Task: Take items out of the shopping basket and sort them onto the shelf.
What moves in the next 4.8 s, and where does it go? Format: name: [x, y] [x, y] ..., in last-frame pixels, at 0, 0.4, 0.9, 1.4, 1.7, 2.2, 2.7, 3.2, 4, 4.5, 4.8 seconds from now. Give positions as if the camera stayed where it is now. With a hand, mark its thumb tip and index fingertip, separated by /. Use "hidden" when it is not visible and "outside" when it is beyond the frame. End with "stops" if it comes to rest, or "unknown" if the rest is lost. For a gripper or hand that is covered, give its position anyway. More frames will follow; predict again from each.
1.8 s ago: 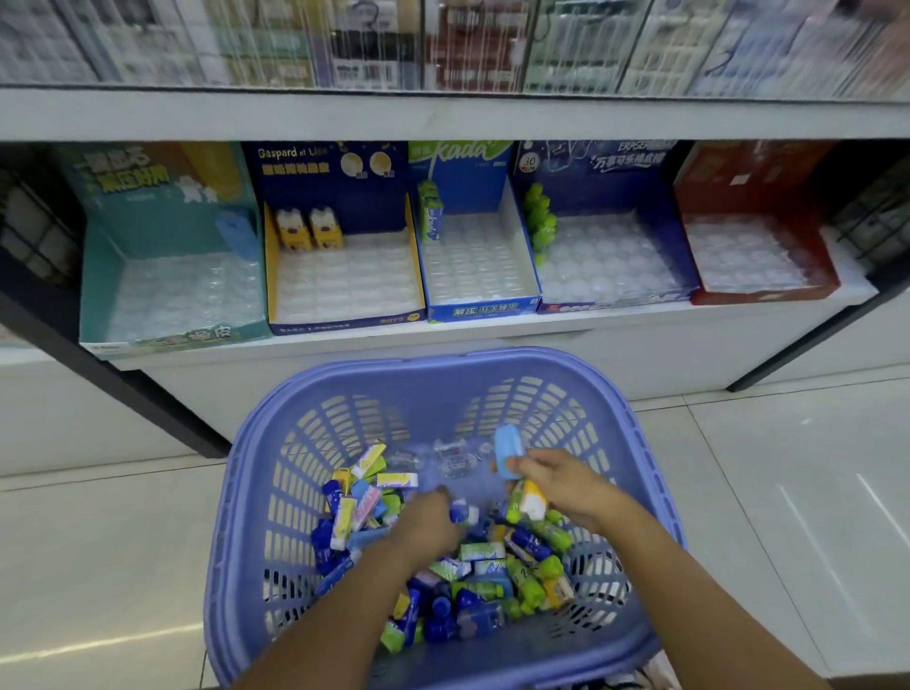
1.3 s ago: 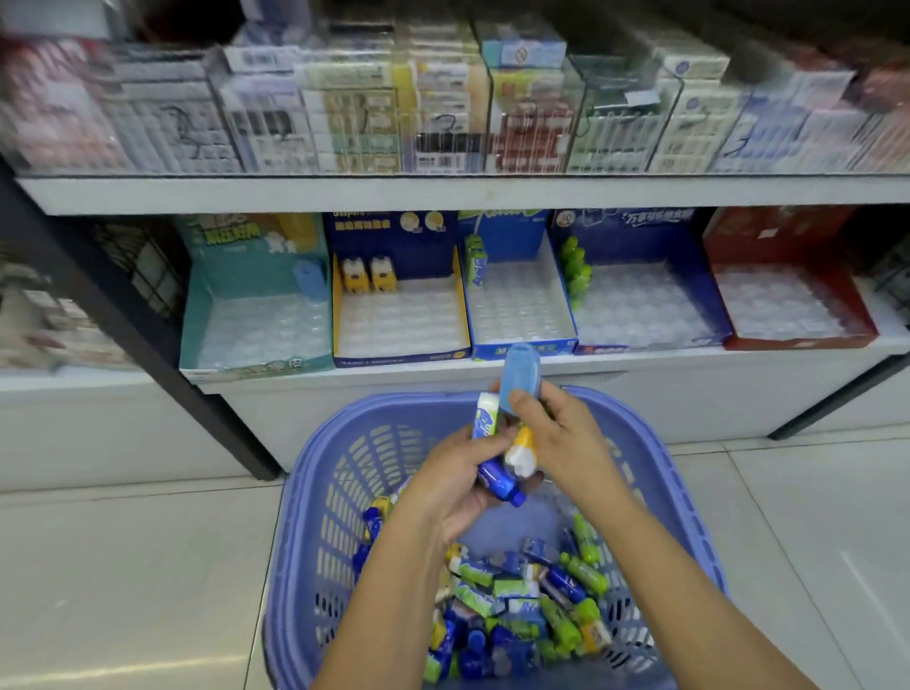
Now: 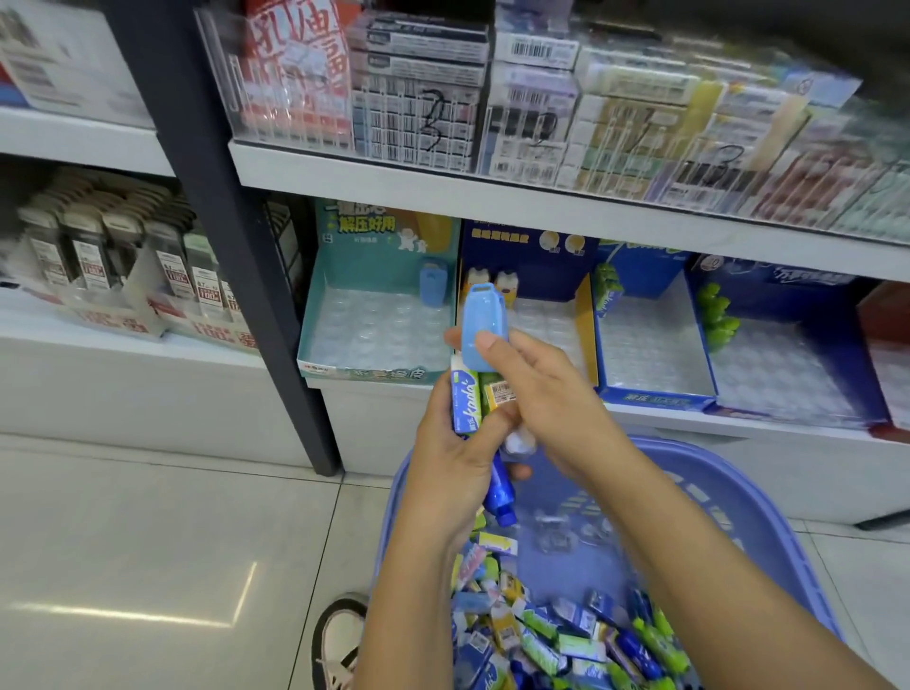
light blue eraser case: [483, 326] [445, 280] [431, 290] stops
green and blue Kada eraser: [465, 396] [396, 381] [380, 381] [384, 382] [391, 389] [406, 394] [563, 386] [631, 303] [612, 304] [609, 308] [608, 311]
yellow and white cartoon eraser: [506, 413] [440, 396] [422, 393] [427, 395] [434, 402] [450, 411] [592, 435] [570, 417] [544, 406] stops
dark blue bottle-shaped eraser: [499, 491] [438, 472] [423, 468] [423, 470] [429, 477] [442, 491] [564, 521] [555, 491] [536, 477] stops
green bottle-shaped eraser: hidden [418, 363] [399, 361] [405, 362] [411, 368] [427, 376] [566, 426] [541, 389] [517, 373] stops
pink and blue Kada eraser: hidden hidden hidden hidden hidden hidden [544, 439] [523, 417] [502, 406] stops
left hand: [512, 400]/[507, 374] [436, 385]/[424, 353] [419, 382]/[408, 355] [423, 383]/[409, 353] [432, 388]/[418, 356] [452, 401]/[433, 358] [595, 435]/[578, 366] [567, 405]/[544, 355] [540, 392]/[523, 357] stops
right hand: [475, 338]/[448, 347] [448, 282]/[460, 264] [434, 284]/[428, 270] [432, 283]/[433, 266] [440, 293]/[423, 257] [439, 300]/[449, 279] [551, 374]/[565, 365] [640, 302]/[633, 287] [621, 302]/[609, 286] [620, 295]/[626, 295] [617, 295]/[623, 297]

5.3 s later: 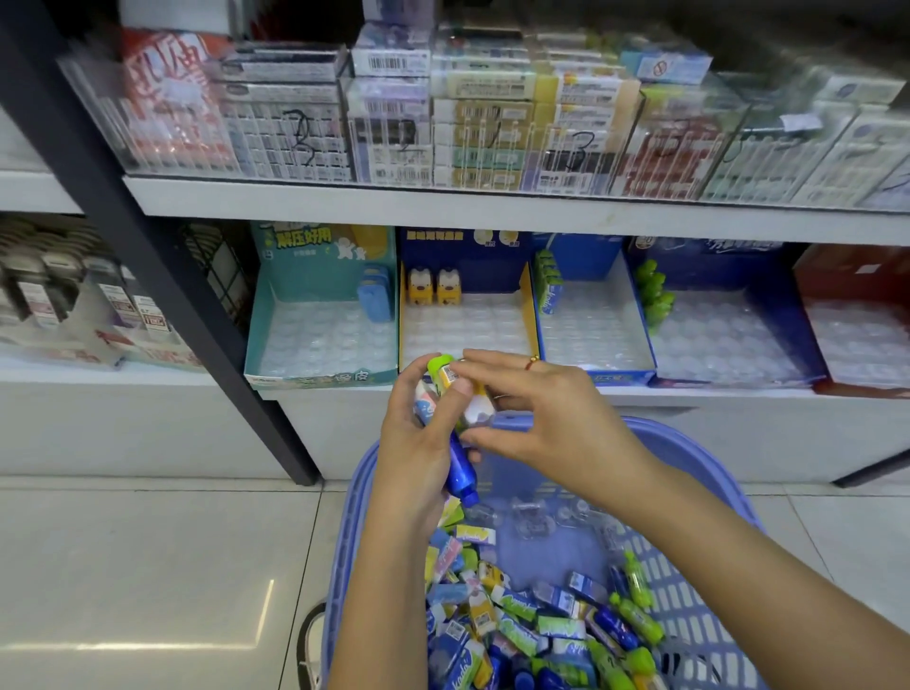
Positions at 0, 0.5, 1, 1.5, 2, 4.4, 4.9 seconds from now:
yellow and white cartoon eraser: [471, 398] [464, 286] [419, 297] stops
dark blue bottle-shaped eraser: [461, 472] [414, 459] [394, 455] [403, 446] [456, 429] hidden [765, 275]
green bottle-shaped eraser: [442, 374] [400, 389] [375, 386] [371, 386] [399, 378] [638, 392] [644, 390]
pink and blue Kada eraser: [425, 401] [377, 400] [350, 399] [349, 403] [370, 396] [594, 412] [599, 411]
left hand: [466, 371]/[453, 353] [395, 369]/[394, 362] [363, 364]/[375, 377] [357, 366]/[377, 381] [396, 361]/[404, 364] [667, 390]/[658, 384] [668, 382]/[677, 400]
right hand: [464, 433]/[444, 357] [473, 278]/[475, 263] [419, 291]/[418, 279] [421, 368]/[435, 371] [474, 435]/[476, 423] unknown

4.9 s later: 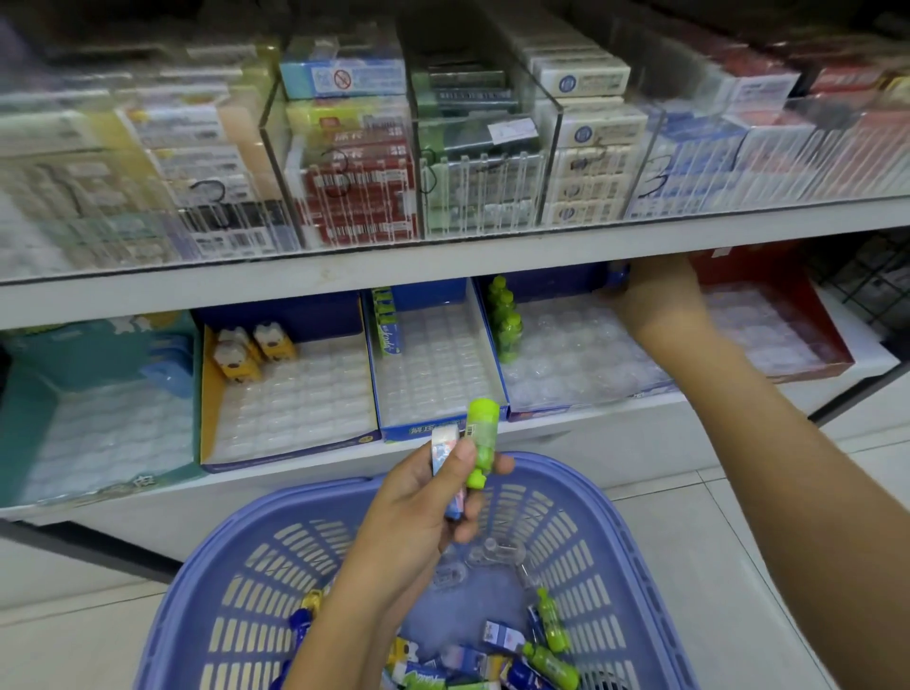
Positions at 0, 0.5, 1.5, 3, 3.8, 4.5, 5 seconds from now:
green bottle-shaped eraser: [481, 441] [478, 397] [521, 288] hidden [521, 288] stops
pink and blue Kada eraser: [446, 467] [434, 469] [397, 447] [432, 298] stops
left hand: [476, 445]/[504, 455] [441, 420]/[480, 444] [398, 429]/[429, 424] [458, 454]/[431, 379] outside/[381, 637] outside/[414, 653] [429, 590]/[430, 603]
right hand: [603, 286]/[605, 277] [475, 418]/[471, 383] [527, 295]/[530, 300] [427, 279]/[437, 280] [472, 684]/[493, 591] outside/[423, 682] [455, 595]/[454, 570]

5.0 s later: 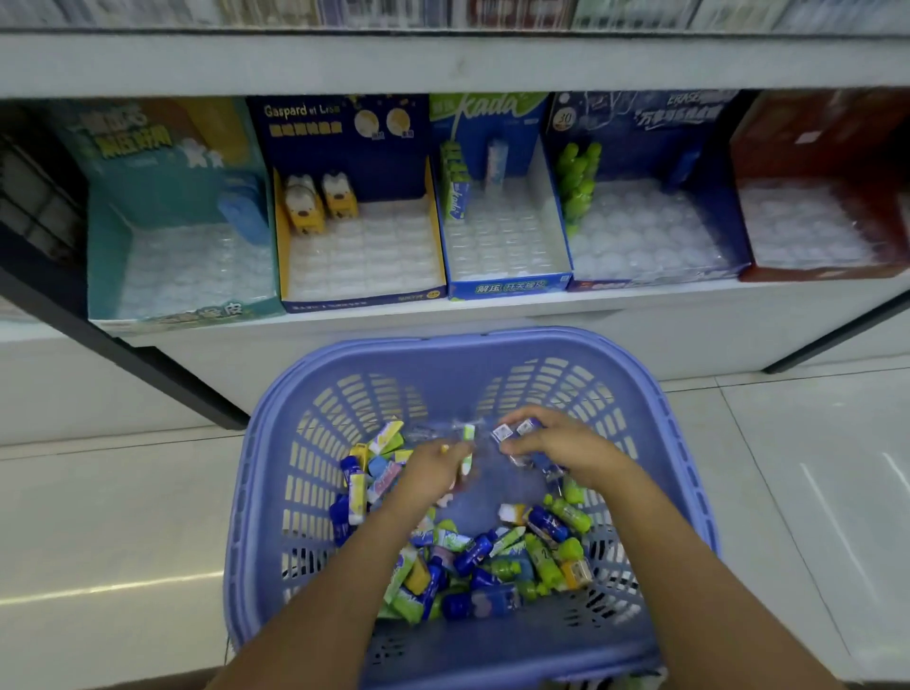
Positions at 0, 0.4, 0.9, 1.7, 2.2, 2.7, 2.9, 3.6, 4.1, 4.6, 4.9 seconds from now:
blue cartoon eraser with clear cap: [532, 431] [499, 389] [407, 355] [386, 241] [385, 184] [373, 190] stops
blue cartoon eraser with clear cap: hidden [488, 426] [407, 415] [327, 329] [328, 331] [340, 334] [333, 331] [411, 178] [411, 186] stops
blue cartoon eraser with clear cap: [506, 440] [470, 374] [402, 351] [265, 305] [267, 307] [282, 308] [271, 312] [299, 342] [312, 323] [360, 329] [392, 334]
green and blue Kada eraser: [466, 448] [443, 375] [324, 358] [225, 296] [230, 298] [246, 297] [232, 305] [245, 301] [272, 305] [295, 303] [468, 214]
yellow and white cartoon eraser: hidden [449, 424] [341, 395] [240, 332] [247, 335] [260, 335] [250, 339] [252, 338] [277, 343] [316, 345] [366, 348]
left hand: [473, 440]/[470, 454] [469, 389]/[481, 382] [387, 347]/[391, 352] [295, 300]/[285, 290] [298, 303]/[287, 288] [314, 308]/[303, 292] [303, 307]/[299, 304] [295, 290]/[306, 296] [329, 316]/[327, 296] [357, 339]/[353, 313] [421, 325]/[418, 341]
right hand: [499, 443]/[497, 425] [471, 384]/[468, 343] [369, 366]/[392, 325] [390, 238]/[382, 212] [398, 167]/[382, 154] [375, 176]/[364, 156] [349, 293]/[305, 248] [432, 168]/[413, 153] [417, 158]/[425, 151] [283, 310]/[278, 321] [467, 207]/[445, 223]

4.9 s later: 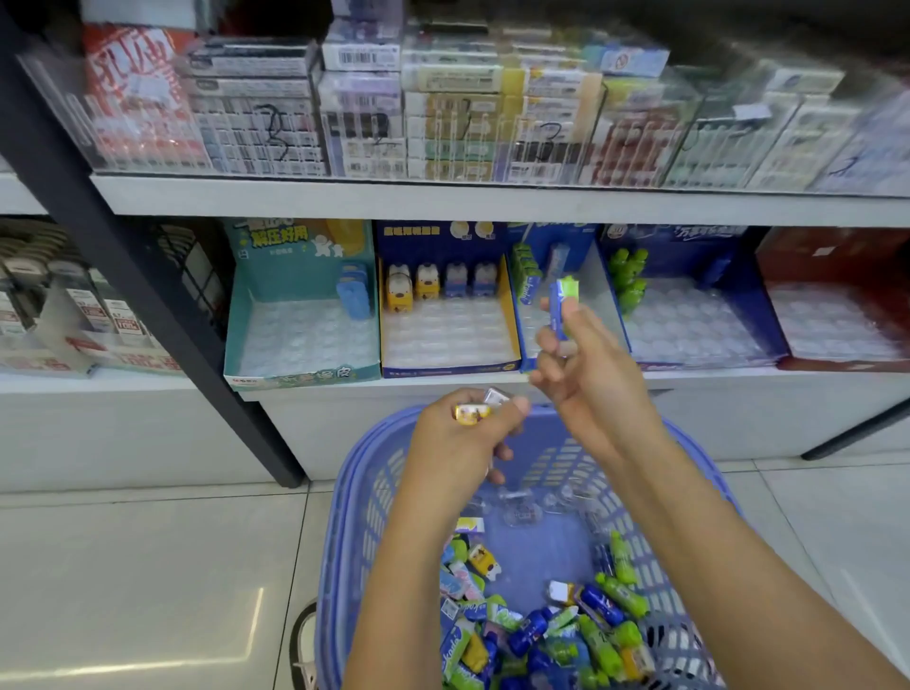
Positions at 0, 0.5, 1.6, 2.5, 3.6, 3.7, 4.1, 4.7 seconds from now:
blue cartoon eraser with clear cap: [496, 401] [476, 406] [460, 399] [443, 386] [399, 381] [400, 381] [411, 384] [448, 317]
green and blue Kada eraser: [564, 307] [573, 290] [538, 280] hidden [533, 295] stops
yellow and white cartoon eraser: [473, 413] [469, 425] [455, 421] [448, 415] [429, 290] stops
left hand: [523, 395]/[517, 409] [465, 376]/[489, 396] [447, 370]/[474, 386] [418, 373]/[455, 375] [392, 372]/[399, 362] [391, 372]/[398, 363] [398, 374]/[397, 364] [417, 334]/[435, 322]
right hand: [562, 302]/[542, 313] [570, 306]/[571, 282] [538, 281]/[532, 263] [493, 316]/[517, 306] [431, 286]/[426, 272] [427, 280]/[430, 271] [457, 305]/[415, 258] [456, 320]/[447, 297]

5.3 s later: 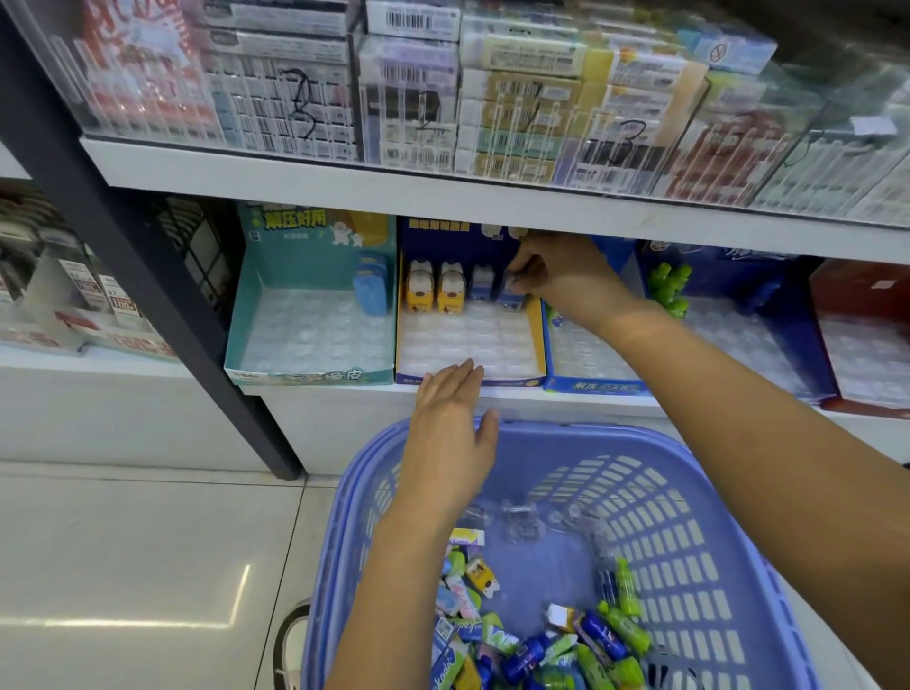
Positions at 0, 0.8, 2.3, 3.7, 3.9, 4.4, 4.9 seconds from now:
green and blue Kada eraser: hidden hidden [581, 532] [614, 321] [597, 319] [568, 312] [566, 317]
bunch of blue and yellow erasers: hidden hidden [519, 547] [493, 449] [485, 438] [496, 446] [491, 445]
left hand: [490, 397]/[477, 349] [536, 583]/[536, 579] [539, 569]/[528, 572] [519, 431]/[514, 416] [507, 421]/[504, 406] [522, 420]/[520, 417] [513, 420]/[512, 417]
right hand: [515, 285]/[512, 272] [592, 594]/[557, 543] [566, 536]/[565, 544] [612, 332]/[610, 309] [587, 314]/[598, 307] [554, 282]/[583, 317] [559, 292]/[573, 313]

